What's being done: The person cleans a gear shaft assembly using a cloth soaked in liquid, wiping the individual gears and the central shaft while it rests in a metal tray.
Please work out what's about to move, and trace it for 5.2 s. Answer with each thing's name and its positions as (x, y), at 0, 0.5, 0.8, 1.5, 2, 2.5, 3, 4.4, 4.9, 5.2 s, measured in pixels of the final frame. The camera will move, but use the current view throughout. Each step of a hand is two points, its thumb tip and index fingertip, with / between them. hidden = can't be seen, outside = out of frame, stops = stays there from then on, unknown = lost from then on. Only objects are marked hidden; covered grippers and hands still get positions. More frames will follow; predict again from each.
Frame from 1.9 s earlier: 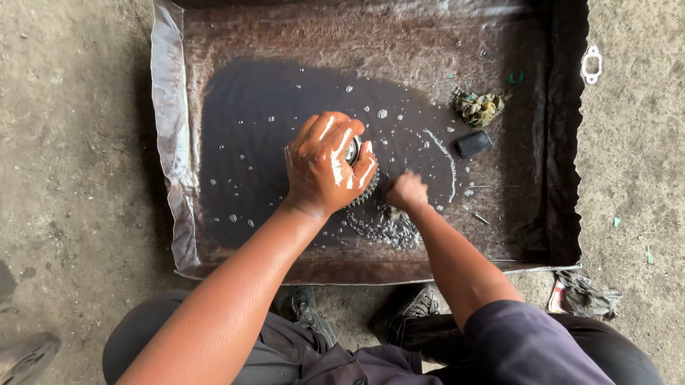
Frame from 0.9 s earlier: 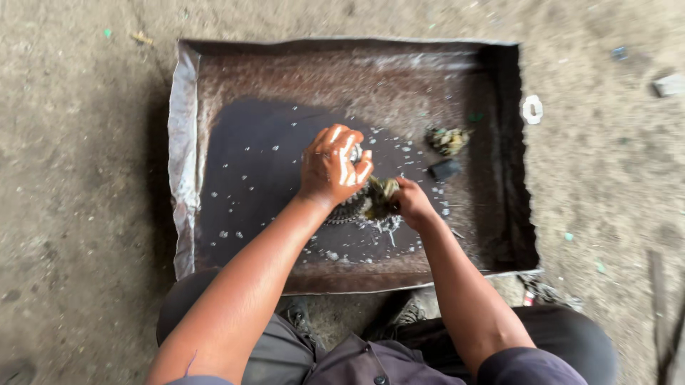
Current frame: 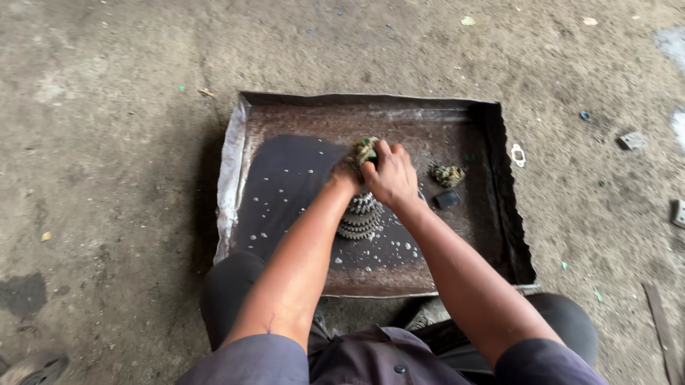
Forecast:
wet olive-green cloth: (366, 153) (381, 131) (371, 104) (368, 112) (376, 114) (380, 117) (388, 116) (351, 156) (349, 155) (362, 136)
left hand: (378, 173)/(378, 157) (381, 159)/(372, 143) (385, 167)/(382, 152) (386, 169)/(380, 157) (380, 167)/(378, 152) (371, 169)/(374, 148) (384, 157)/(378, 126) (358, 164)/(353, 144) (354, 158)/(351, 138) (365, 144)/(359, 124)
right hand: (368, 163)/(378, 146) (378, 139)/(383, 124) (369, 107)/(371, 92) (367, 114)/(377, 93) (372, 117)/(374, 107) (381, 117)/(383, 111) (385, 118)/(389, 106) (370, 169)/(373, 151) (366, 162)/(363, 141) (364, 161)/(370, 114)

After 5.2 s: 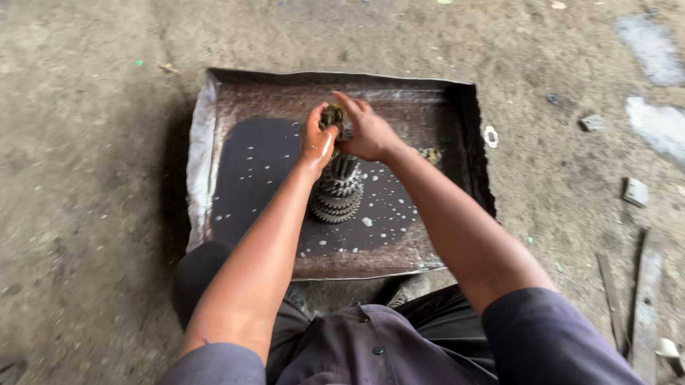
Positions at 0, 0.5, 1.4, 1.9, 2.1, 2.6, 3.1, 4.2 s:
wet olive-green cloth: (333, 119) (358, 145) (349, 146) (337, 146) (331, 132) (328, 123) (352, 139) (355, 206)
metal gear shaft assembly: (339, 186) (341, 189) (338, 188) (330, 188) (327, 181) (332, 191) (336, 190) (328, 165)
left hand: (336, 127)/(330, 106) (359, 119)/(353, 134) (347, 126)/(342, 137) (327, 111)/(340, 122) (318, 108)/(327, 115) (313, 124)/(319, 126) (339, 120)/(335, 131) (338, 125)/(331, 134)
right hand: (335, 144)/(340, 94) (348, 146)/(355, 130) (348, 121)/(341, 126) (344, 132)/(341, 130) (334, 112)/(328, 119) (322, 117)/(329, 116) (350, 127)/(347, 124) (353, 221)/(351, 219)

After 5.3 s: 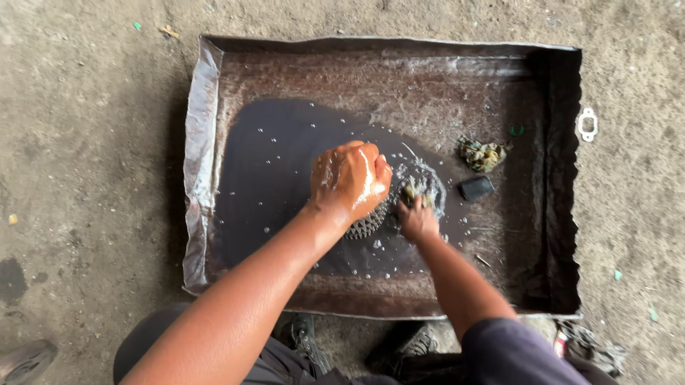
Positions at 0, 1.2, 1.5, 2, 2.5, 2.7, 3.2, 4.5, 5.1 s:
wet olive-green cloth: (415, 196) (415, 181) (385, 182) (365, 148) (398, 161) (385, 200) (395, 156) (404, 163) (384, 141)
metal gear shaft assembly: (366, 214) (371, 227) (374, 216) (375, 212) (372, 219) (362, 218) (374, 216) (372, 241) (372, 226)
left hand: (382, 158)/(372, 168) (394, 148)/(377, 171) (360, 129)/(371, 136) (358, 137)/(375, 141) (371, 123)/(382, 136) (357, 113)/(377, 133) (380, 130)/(373, 147) (386, 184)/(364, 163) (370, 195)/(359, 167)
right hand: (407, 216)/(400, 202) (428, 189)/(425, 179) (395, 195)/(398, 169) (358, 147)/(382, 143) (399, 161)/(401, 153) (389, 190)/(393, 184) (387, 155)/(388, 146) (418, 148)/(411, 140) (391, 133)/(390, 124)

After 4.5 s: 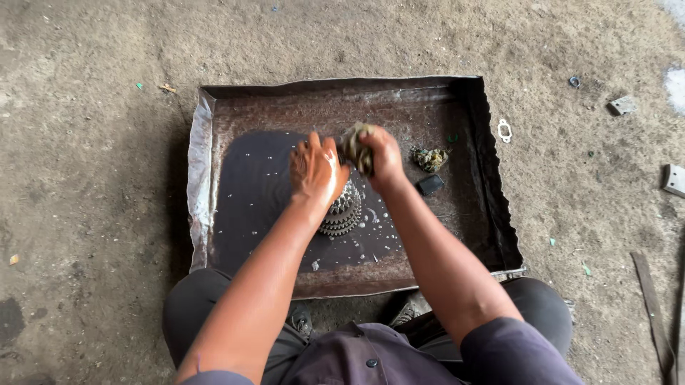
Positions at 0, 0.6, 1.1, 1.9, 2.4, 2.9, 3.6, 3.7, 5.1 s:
wet olive-green cloth: (358, 149) (342, 138) (349, 141) (351, 145) (366, 182) (364, 212) (364, 221) (365, 221) (350, 137)
metal gear shaft assembly: (341, 205) (341, 199) (341, 202) (340, 200) (332, 203) (318, 193) (326, 194) (326, 195) (352, 195)
left hand: (346, 161)/(329, 147) (336, 173)/(326, 155) (333, 170)/(334, 150) (343, 176)/(337, 141) (356, 141)/(344, 146) (338, 137)/(331, 149) (340, 137)/(333, 149) (341, 139)/(333, 152) (367, 140)/(365, 134)
right hand: (365, 135)/(360, 132) (346, 130)/(345, 126) (354, 140)/(350, 137) (348, 146)/(348, 146) (365, 178)/(374, 174) (363, 217)/(362, 210) (366, 214)/(365, 213) (366, 207)/(365, 204) (335, 149)/(359, 117)

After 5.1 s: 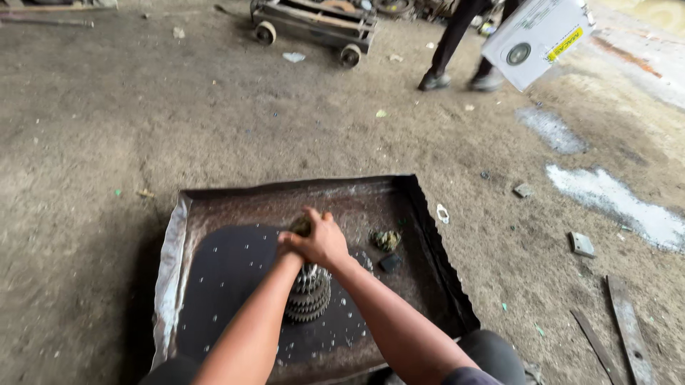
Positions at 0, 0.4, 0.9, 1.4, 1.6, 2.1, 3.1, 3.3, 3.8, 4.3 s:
wet olive-green cloth: (301, 226) (306, 222) (294, 191) (281, 185) (279, 182) (314, 204) (329, 313) (332, 319) (330, 318) (334, 311)
left hand: (317, 233)/(316, 229) (316, 248)/(299, 222) (312, 252)/(298, 227) (316, 247)/(301, 228) (310, 249)/(318, 231) (310, 241)/(299, 228) (310, 242)/(302, 249) (310, 242)/(304, 250) (308, 245)/(303, 253) (306, 246)/(300, 251)
right hand: (288, 236)/(307, 210) (302, 221)/(305, 208) (288, 186)/(286, 176) (277, 177)/(275, 173) (275, 174)/(273, 171) (310, 198)/(311, 197) (327, 318)/(333, 302) (334, 326)/(328, 317) (329, 321)/(327, 319) (333, 315)/(330, 311)

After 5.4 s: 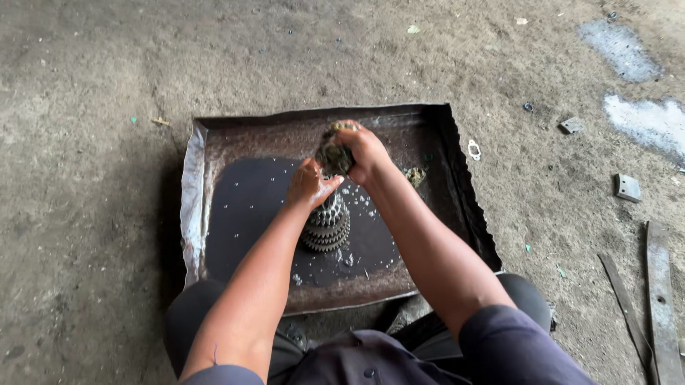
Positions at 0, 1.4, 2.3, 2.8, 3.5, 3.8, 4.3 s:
wet olive-green cloth: (336, 151) (302, 137) (354, 163) (355, 246) (366, 229) (361, 231) (322, 205)
metal gear shaft assembly: (326, 217) (325, 225) (323, 220) (327, 204) (329, 195) (330, 196) (318, 195)
left hand: (339, 180)/(323, 161) (339, 190)/(332, 169) (333, 176)/(334, 175) (333, 162)/(323, 174) (322, 161)/(314, 174) (323, 159)/(315, 170) (321, 156)/(313, 166)
right hand: (337, 135)/(335, 125) (284, 122)/(298, 130) (350, 142)/(352, 148) (352, 245)/(357, 244) (363, 246)/(362, 239) (361, 227)/(359, 222) (322, 212)/(325, 197)

